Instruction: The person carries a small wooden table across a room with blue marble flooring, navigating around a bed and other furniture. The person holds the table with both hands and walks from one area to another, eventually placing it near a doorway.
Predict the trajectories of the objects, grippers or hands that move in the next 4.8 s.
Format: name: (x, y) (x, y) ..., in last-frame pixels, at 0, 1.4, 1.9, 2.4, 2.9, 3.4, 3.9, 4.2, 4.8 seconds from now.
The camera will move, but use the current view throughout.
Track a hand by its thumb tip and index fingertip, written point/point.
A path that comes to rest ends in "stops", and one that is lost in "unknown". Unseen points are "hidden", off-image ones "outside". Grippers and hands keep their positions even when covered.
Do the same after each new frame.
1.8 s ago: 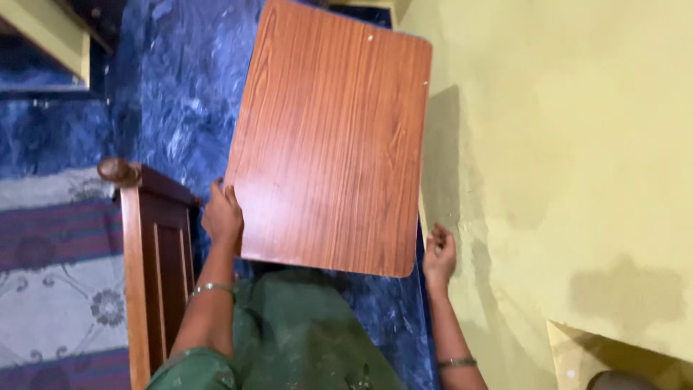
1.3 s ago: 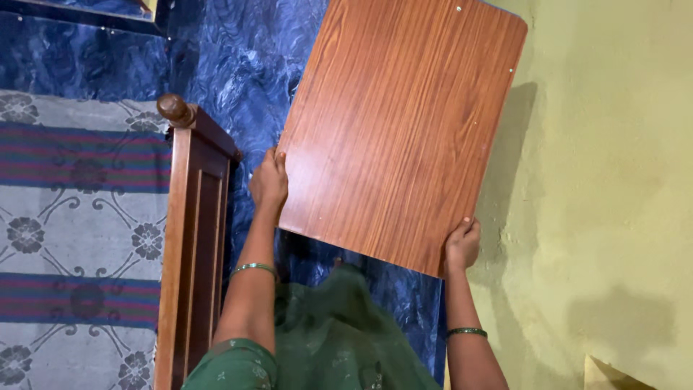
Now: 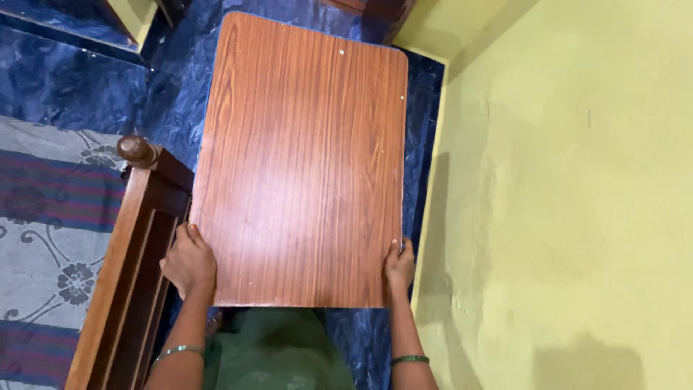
small wooden table: (305, 165) (306, 52) (305, 54) (313, 50) (314, 1) outside outside outside outside
left hand: (192, 226)/(188, 228) (206, 92)/(201, 97) (303, 161)/(292, 129) (317, 178)/(317, 127) (314, 130)/(316, 80) (313, 95)/(314, 46) (293, 70)/(300, 44) (276, 17)/outside (224, 3)/outside
right hand: (396, 241)/(401, 238) (351, 175)/(373, 160) (338, 194)/(361, 150) (344, 187)/(365, 138) (342, 143)/(362, 95) (341, 107)/(360, 58) (341, 104)/(361, 58) (343, 105)/(362, 64) (256, 8)/(290, 10)

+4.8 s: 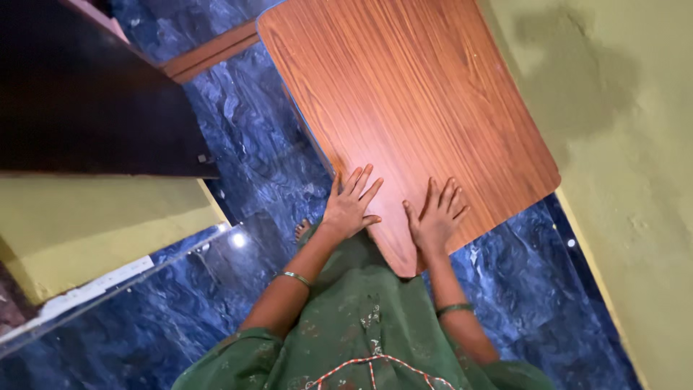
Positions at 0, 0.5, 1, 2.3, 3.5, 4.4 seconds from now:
small wooden table: (406, 108) (412, 107) (417, 106) (412, 89) (403, 97) (417, 84)
left hand: (380, 222)/(381, 178) (361, 231)/(359, 185) (358, 179)/(358, 142) (294, 32)/outside outside outside/(358, 7)
right hand: (405, 202)/(434, 180) (408, 199)/(432, 181) (408, 197)/(431, 181) (338, 126)/(380, 123) (339, 113)/(365, 121) (264, 38)/(266, 78)

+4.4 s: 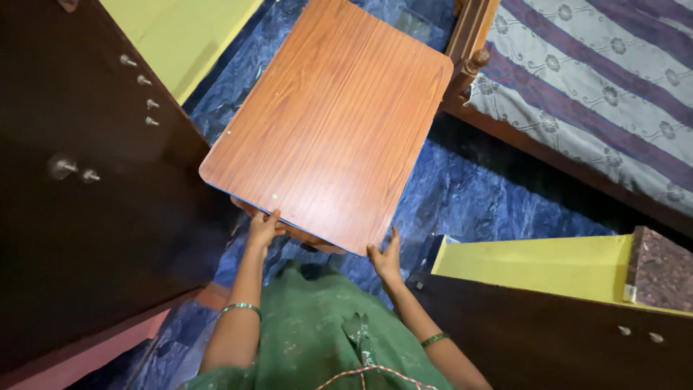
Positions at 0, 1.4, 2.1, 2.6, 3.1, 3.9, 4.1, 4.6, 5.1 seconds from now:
small wooden table: (329, 119) (354, 151) (351, 149) (354, 147) (350, 151) (351, 161) (349, 151) (342, 181) (328, 229)
left hand: (279, 208)/(278, 210) (287, 242)/(290, 241) (285, 244)/(284, 245) (292, 245)/(288, 242) (293, 250)/(296, 258) (291, 251)/(293, 251) (290, 251)/(292, 252) (270, 299)/(275, 299) (252, 343)/(255, 338)
right hand: (370, 246)/(391, 229) (416, 256)/(407, 258) (416, 265)/(405, 266) (409, 269)/(395, 268) (395, 276)/(393, 274) (374, 270)/(373, 265) (373, 268)/(370, 261) (362, 318)/(357, 316) (347, 366)/(340, 361)

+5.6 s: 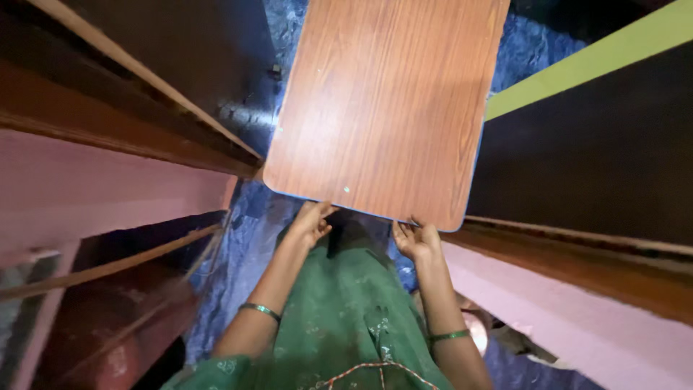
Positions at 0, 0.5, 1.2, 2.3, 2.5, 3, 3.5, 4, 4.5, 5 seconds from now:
small wooden table: (388, 78) (377, 117) (370, 124) (373, 131) (374, 126) (372, 139) (355, 197) (352, 212) (345, 227) (346, 226)
left hand: (328, 202)/(331, 203) (306, 232)/(311, 234) (287, 255)/(289, 251) (274, 208)/(277, 215) (273, 207)/(277, 216) (267, 227)/(272, 234) (251, 297)/(257, 295) (258, 303)/(261, 300) (279, 315)/(280, 306) (295, 309)/(297, 303)
right hand: (414, 214)/(408, 215) (394, 248)/(390, 251) (418, 261)/(414, 257) (401, 260)/(394, 252) (396, 246)/(383, 241) (393, 263)/(386, 258) (376, 325)/(368, 321) (365, 336)/(356, 332) (346, 324)/(339, 321) (361, 323)/(357, 325)

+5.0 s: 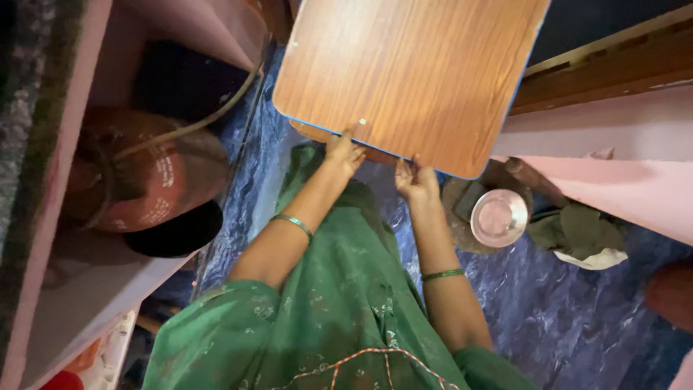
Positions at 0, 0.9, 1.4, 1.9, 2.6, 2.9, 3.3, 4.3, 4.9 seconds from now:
small wooden table: (417, 24) (404, 102) (403, 118) (405, 97) (453, 122) (429, 128) (413, 130) (364, 153) (389, 198)
left hand: (351, 127)/(352, 127) (337, 199)/(336, 199) (289, 197)/(260, 193) (275, 128)/(267, 141) (329, 176)/(325, 177) (317, 195)/(312, 194) (303, 194)/(299, 197) (231, 175)/(227, 177) (264, 238)/(261, 238)
right hand: (418, 150)/(415, 152) (398, 231)/(391, 227) (425, 251)/(419, 247) (468, 211)/(464, 217) (518, 224)/(513, 228) (515, 222)/(512, 223) (500, 230)/(489, 222) (428, 262)/(413, 268) (464, 292)/(449, 294)

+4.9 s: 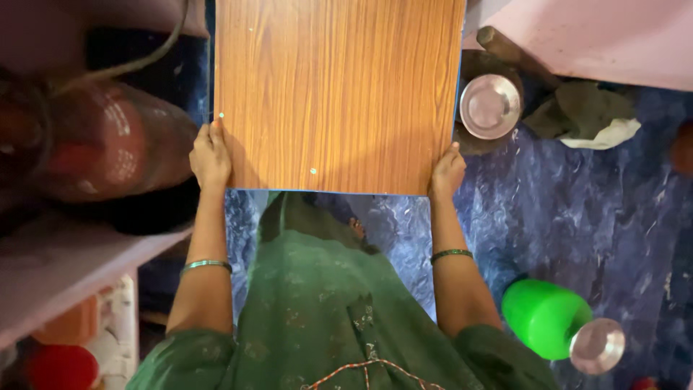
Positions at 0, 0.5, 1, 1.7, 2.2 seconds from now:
small wooden table: (340, 46) (344, 92) (340, 99) (307, 136) (310, 170)
left hand: (215, 120)/(217, 131) (251, 198)/(252, 202) (250, 211)/(250, 216) (183, 227)/(186, 231) (200, 261)/(197, 259)
right hand: (455, 142)/(444, 157) (476, 153)/(465, 162) (473, 159)/(459, 164) (417, 236)/(407, 247) (421, 244)/(416, 247)

